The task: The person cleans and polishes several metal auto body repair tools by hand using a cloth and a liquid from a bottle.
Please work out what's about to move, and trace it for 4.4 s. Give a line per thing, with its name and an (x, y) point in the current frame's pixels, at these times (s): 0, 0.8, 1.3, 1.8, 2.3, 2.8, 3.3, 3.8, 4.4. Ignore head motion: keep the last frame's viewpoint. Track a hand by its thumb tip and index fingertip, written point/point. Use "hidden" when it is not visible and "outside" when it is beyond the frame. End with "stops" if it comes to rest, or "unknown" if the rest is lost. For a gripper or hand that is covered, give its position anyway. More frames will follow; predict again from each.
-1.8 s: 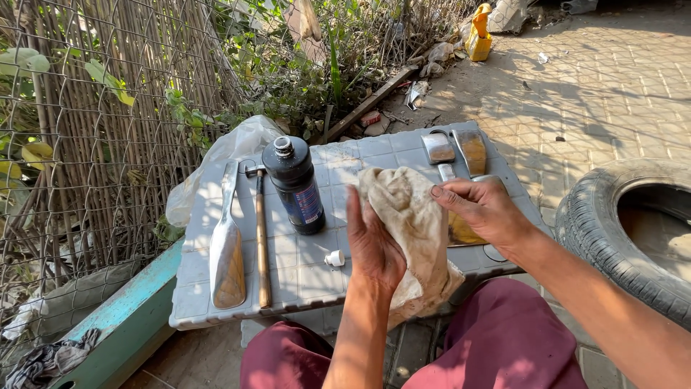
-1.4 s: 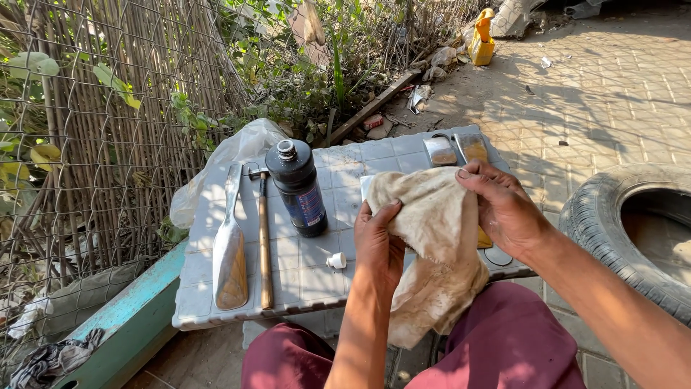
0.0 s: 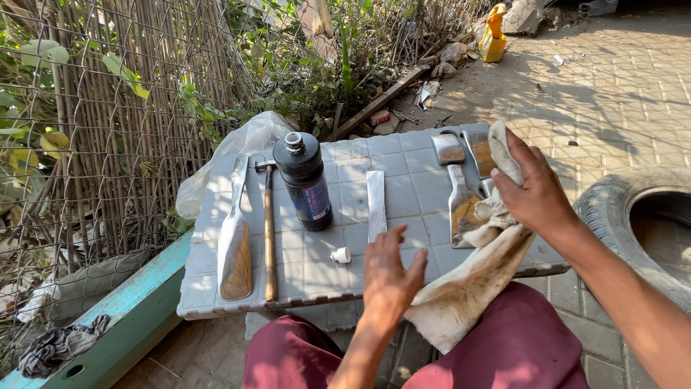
stained cream cloth: (486, 254) (466, 275) (467, 269) (469, 272) (471, 277) (469, 269) (464, 277) stops
left hand: (425, 251)/(405, 226) (394, 267)/(357, 243) (395, 262)/(355, 240) (380, 280)/(358, 243) (376, 281)/(360, 244) (374, 282)/(358, 243) (368, 281)/(357, 241) (367, 280)/(351, 238) (368, 287)/(353, 237)
right hand: (495, 174)/(502, 127) (429, 245)/(402, 219) (415, 240)/(391, 213) (417, 246)/(390, 225) (426, 270)/(392, 266) (421, 237)/(381, 226) (431, 261)/(380, 263) (437, 260)/(377, 266) (426, 250)/(377, 244)

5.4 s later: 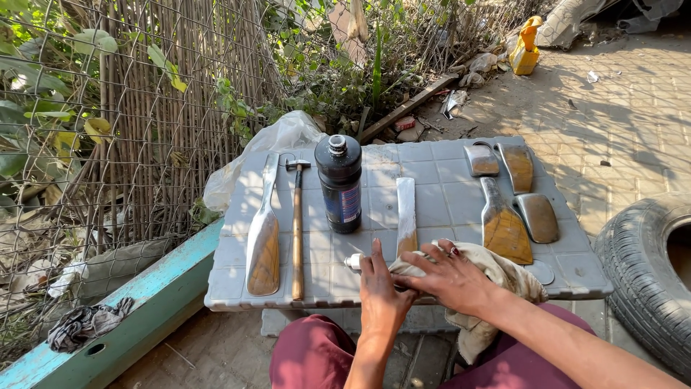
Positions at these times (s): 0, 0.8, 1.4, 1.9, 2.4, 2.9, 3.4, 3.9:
stained cream cloth: (488, 290) (490, 284) (485, 290) (488, 290) (490, 281) (479, 273) (483, 272) (475, 266)
left hand: (413, 292)/(374, 239) (418, 279)/(374, 245) (419, 283)/(373, 249) (420, 286)/(371, 252) (415, 286)/(368, 251) (415, 288)/(369, 253) (411, 288)/(386, 266) (411, 291)/(385, 268)
right hand: (438, 275)/(394, 278) (450, 242)/(399, 229) (438, 259)/(396, 260) (441, 257)/(392, 247) (445, 232)/(394, 214) (447, 219)/(404, 192) (451, 212)/(407, 193) (442, 212)/(394, 196)

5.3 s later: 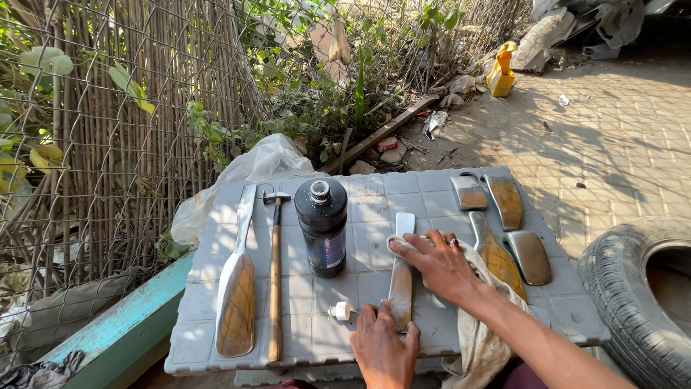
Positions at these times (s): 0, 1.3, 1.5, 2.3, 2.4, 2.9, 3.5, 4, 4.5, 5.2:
stained cream cloth: (480, 313) (479, 334) (486, 354) (484, 352) (488, 353) (477, 337) (468, 322) (472, 324) (472, 338) (476, 339)
right hand: (439, 259)/(392, 245) (441, 263)/(392, 235) (434, 293)/(389, 292) (433, 295)/(394, 292) (436, 275)/(393, 273) (443, 267)/(393, 249) (438, 244)/(398, 217) (430, 243)/(397, 226) (420, 292)/(393, 292) (438, 290)/(388, 286)

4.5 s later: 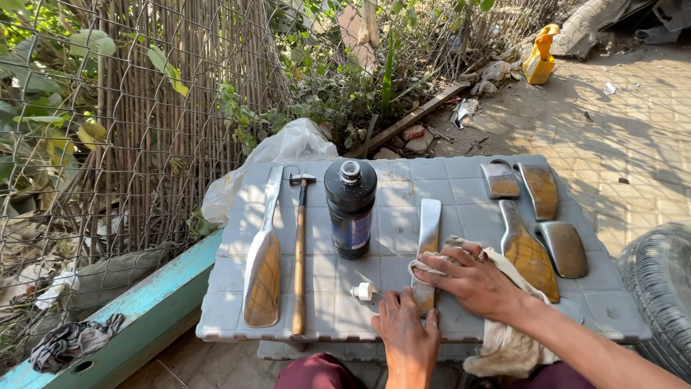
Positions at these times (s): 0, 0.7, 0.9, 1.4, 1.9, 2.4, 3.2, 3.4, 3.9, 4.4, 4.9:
stained cream cloth: (505, 308) (508, 312) (506, 308) (499, 297) (490, 303) stops
small white bottle cap: (363, 292) (363, 292) (363, 292) (363, 292) (359, 228) (355, 141) (341, 169) stops
left hand: (434, 313)/(409, 292) (432, 312)/(405, 288) (432, 310)/(406, 288) (440, 309)/(400, 282) (340, 252)/(309, 236) (368, 222)/(312, 193) (368, 226)/(313, 192) (369, 227)/(315, 192) stops
right hand: (445, 274)/(417, 273) (463, 274)/(412, 267) (463, 254)/(412, 236) (439, 229)/(429, 194) (363, 298)/(362, 282) (351, 140)/(360, 124) (345, 174)/(330, 158) (344, 171)/(333, 156) (333, 180)/(330, 164) (338, 182)/(331, 162) (327, 185)/(323, 155)

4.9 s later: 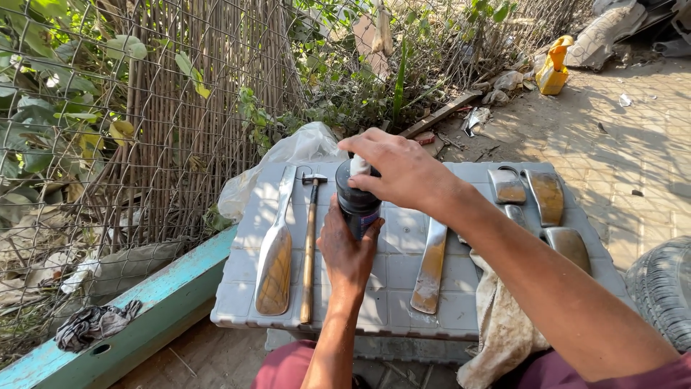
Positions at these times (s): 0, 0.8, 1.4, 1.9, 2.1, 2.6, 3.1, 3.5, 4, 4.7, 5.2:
stained cream cloth: (500, 292) (500, 292) (495, 282) (493, 273) (492, 282) (492, 296) (491, 285) (499, 306) (484, 286) (491, 295) (492, 304)
left hand: (385, 220)/(337, 191) (384, 222)/(330, 199) (433, 273)/(402, 245) (435, 298)/(400, 262) (437, 299)/(399, 263) (438, 304)/(412, 276) stops
right hand: (348, 180)/(344, 152) (363, 163)/(371, 142) (462, 196)/(458, 187) (474, 194)/(476, 176) (470, 219)/(449, 196) (457, 242)/(432, 223) (462, 223)/(437, 200) (465, 249)/(423, 231) (460, 219)/(434, 199) (441, 227)/(424, 218) (448, 236)/(423, 227)

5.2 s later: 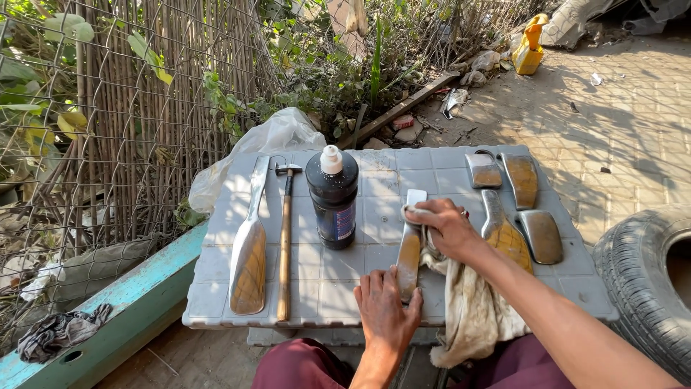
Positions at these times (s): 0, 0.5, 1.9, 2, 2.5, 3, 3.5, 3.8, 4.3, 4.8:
stained cream cloth: (471, 290) (469, 277) (471, 300) (474, 299) (470, 278) (469, 306) (469, 279) (472, 304) (472, 281) (470, 317)
right hand: (427, 223)/(402, 215) (437, 210)/(409, 192) (432, 246)/(403, 238) (443, 246)/(406, 239) (451, 208)/(416, 188) (440, 255)/(402, 251) (454, 214)/(418, 189) (453, 248)/(405, 233) (441, 216)/(419, 190) (437, 278)/(409, 262)

